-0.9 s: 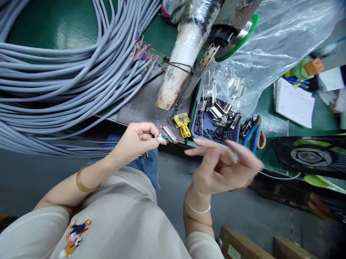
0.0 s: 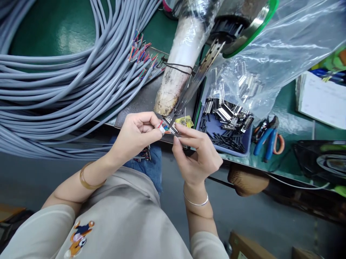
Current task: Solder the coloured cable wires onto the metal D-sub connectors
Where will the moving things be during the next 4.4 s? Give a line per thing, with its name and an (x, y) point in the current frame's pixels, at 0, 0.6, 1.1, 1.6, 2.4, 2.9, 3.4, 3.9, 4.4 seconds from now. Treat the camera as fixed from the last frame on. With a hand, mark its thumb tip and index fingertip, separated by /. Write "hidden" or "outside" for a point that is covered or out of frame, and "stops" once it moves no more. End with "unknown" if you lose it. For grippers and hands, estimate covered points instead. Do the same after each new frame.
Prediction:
thin silver solder wire: (185, 119) (184, 118) (184, 116) (186, 114) (185, 115) (203, 130) (191, 111) stops
left hand: (167, 132)/(157, 134) (168, 134)/(157, 136) (166, 132)/(155, 135) (166, 134)/(157, 136) (167, 135)/(157, 137) (167, 139)/(158, 140) (167, 134)/(157, 135) (169, 133)/(157, 132) (170, 137)/(157, 136)
right hand: (174, 139)/(175, 143) (173, 138)/(174, 141) (172, 137)/(172, 142) (171, 138)/(172, 146) (172, 138)/(173, 145) (208, 153)/(234, 151) (172, 138)/(172, 142) (171, 135)/(171, 138) (170, 140)/(170, 144)

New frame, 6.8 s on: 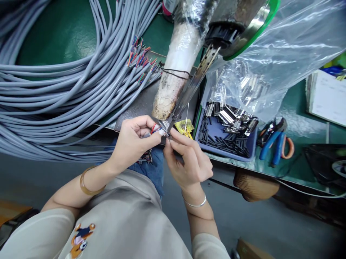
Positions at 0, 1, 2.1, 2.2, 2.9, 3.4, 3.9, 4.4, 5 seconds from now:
grey cable with coloured wires: (151, 133) (152, 150) (148, 160) (148, 160) (148, 157) (148, 154) (150, 154) (153, 152) (152, 142)
metal D-sub connector: (165, 128) (171, 149) (173, 154) (173, 154) (168, 155) (168, 153) (167, 151) (167, 148) (166, 141)
thin silver solder wire: (187, 117) hidden hidden (224, 155) (184, 139) (193, 135) (194, 136) (195, 137) (191, 135)
left hand: (169, 135)/(156, 135) (160, 155)/(158, 152) (159, 162)/(164, 168) (158, 162)/(163, 168) (160, 161)/(154, 152) (160, 160)/(155, 154) (161, 160)/(156, 159) (165, 160)/(157, 157) (162, 147)/(153, 143)
right hand: (166, 140)/(166, 143) (171, 160)/(174, 167) unknown

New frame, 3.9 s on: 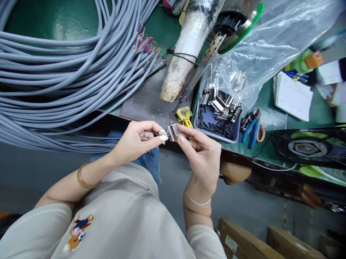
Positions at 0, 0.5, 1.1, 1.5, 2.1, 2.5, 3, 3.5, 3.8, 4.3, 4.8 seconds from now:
grey cable with coloured wires: (158, 135) (160, 134) (159, 125) (160, 120) (158, 119) (159, 117) (157, 118) (158, 118) (158, 118) (158, 117) (157, 128)
metal D-sub connector: (174, 132) (173, 129) (172, 123) (172, 115) (174, 112) (176, 111) (176, 112) (174, 112) (176, 111) (175, 112) (174, 120)
thin silver solder wire: (198, 117) (199, 118) (196, 115) hidden hidden hidden hidden hidden hidden hidden (193, 106)
left hand: (169, 140)/(164, 140) (172, 140)/(163, 139) (169, 129)/(160, 126) (171, 124)/(162, 123) (170, 119)/(162, 120) (170, 118)/(162, 117) (170, 119)/(164, 119) (168, 120)/(164, 121) (168, 119)/(165, 121) (169, 118)/(164, 119) (166, 127)/(164, 128)
right hand: (177, 137)/(174, 126) (171, 138)/(170, 139) (185, 137)/(189, 134) (174, 127)/(176, 132) (176, 123)/(179, 127) (176, 122)/(178, 129) (173, 122)/(176, 127) (173, 123)/(175, 127) (173, 123)/(175, 126) (173, 122)/(175, 125) (175, 128)/(178, 131)

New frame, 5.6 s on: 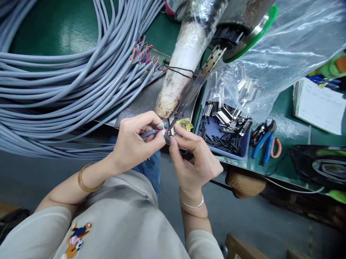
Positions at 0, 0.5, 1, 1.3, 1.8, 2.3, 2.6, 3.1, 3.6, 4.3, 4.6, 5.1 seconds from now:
grey cable with coloured wires: (151, 132) (150, 134) (150, 137) (150, 134) (150, 133) (150, 133) (150, 132) (151, 133) (151, 132) (151, 150) (140, 164) (133, 164)
metal D-sub connector: (170, 127) (168, 129) (170, 131) (169, 128) (171, 128) (170, 126) (171, 126) (170, 128) (170, 126) (178, 144) (168, 149) (160, 147)
thin silver solder wire: (191, 114) (192, 115) (193, 116) (193, 116) (193, 115) (193, 114) (193, 114) (192, 115) (192, 113) (193, 123) (183, 125) (189, 155)
left hand: (161, 133)/(160, 135) (160, 135)/(158, 135) (158, 137)/(159, 138) (158, 134)/(160, 135) (160, 133)/(160, 134) (161, 132)/(160, 134) (160, 132)/(161, 134) (160, 134)/(162, 136) (160, 131)/(159, 132) (162, 153)/(163, 142) (152, 164)/(152, 166) (142, 163)/(146, 155)

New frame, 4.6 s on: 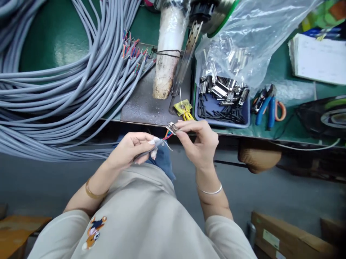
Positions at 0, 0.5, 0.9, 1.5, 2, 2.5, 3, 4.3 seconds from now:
grey cable with coloured wires: (150, 147) (144, 149) (156, 157) (144, 138) (154, 136) (154, 137) (153, 141) (157, 149)
metal D-sub connector: (173, 129) (166, 129) (181, 153) (160, 121) (171, 123) (172, 122) (172, 127) (177, 136)
thin silver solder wire: (182, 104) (192, 129) (191, 120) (189, 106) (187, 94) stops
small black heat-shrink sleeve: hidden hidden hidden (232, 105) (173, 131) (175, 134) (172, 137) (172, 142)
left hand: (162, 143)/(162, 147) (152, 145)/(154, 140) (167, 161)/(169, 158) (153, 133)/(151, 137) (166, 135)/(160, 135) (163, 134)/(162, 135) (162, 139)/(161, 137) (173, 148)/(168, 149)
right hand: (178, 132)/(178, 133) (162, 145)/(166, 151) (224, 109)/(225, 117) (232, 103)/(233, 104) (178, 133)/(175, 134) (178, 134)/(175, 137) (178, 136)/(176, 143) (179, 133)/(171, 129)

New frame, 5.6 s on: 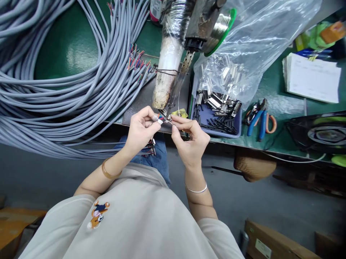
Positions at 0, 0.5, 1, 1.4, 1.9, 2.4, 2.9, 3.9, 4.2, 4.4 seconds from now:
grey cable with coloured wires: (154, 122) (155, 121) (154, 120) (153, 122) (152, 125) (151, 156) (143, 158) stops
metal D-sub connector: (165, 116) (167, 115) (167, 115) (165, 117) (165, 127) (167, 158) (160, 155) stops
thin silver solder wire: (179, 103) (178, 100) (178, 98) (181, 98) (180, 100) (220, 129) (201, 121) (180, 112) (186, 107) (187, 107)
grey cable with coloured wires: hidden hidden hidden hidden hidden hidden (127, 88) (151, 143) (153, 142) (156, 137)
left hand: (165, 122)/(153, 122) (164, 122)/(153, 122) (165, 121)/(154, 121) (163, 123)/(153, 123) (164, 124)/(155, 123) (163, 156)/(163, 158) (135, 96)/(133, 92) (163, 139)/(158, 148) (165, 141)/(163, 143) (165, 140)/(163, 136)
right hand: (173, 127)/(173, 130) (171, 125)/(169, 126) (169, 123)/(169, 126) (169, 126)/(170, 132) (171, 126)/(171, 131) (260, 168)/(238, 152) unknown

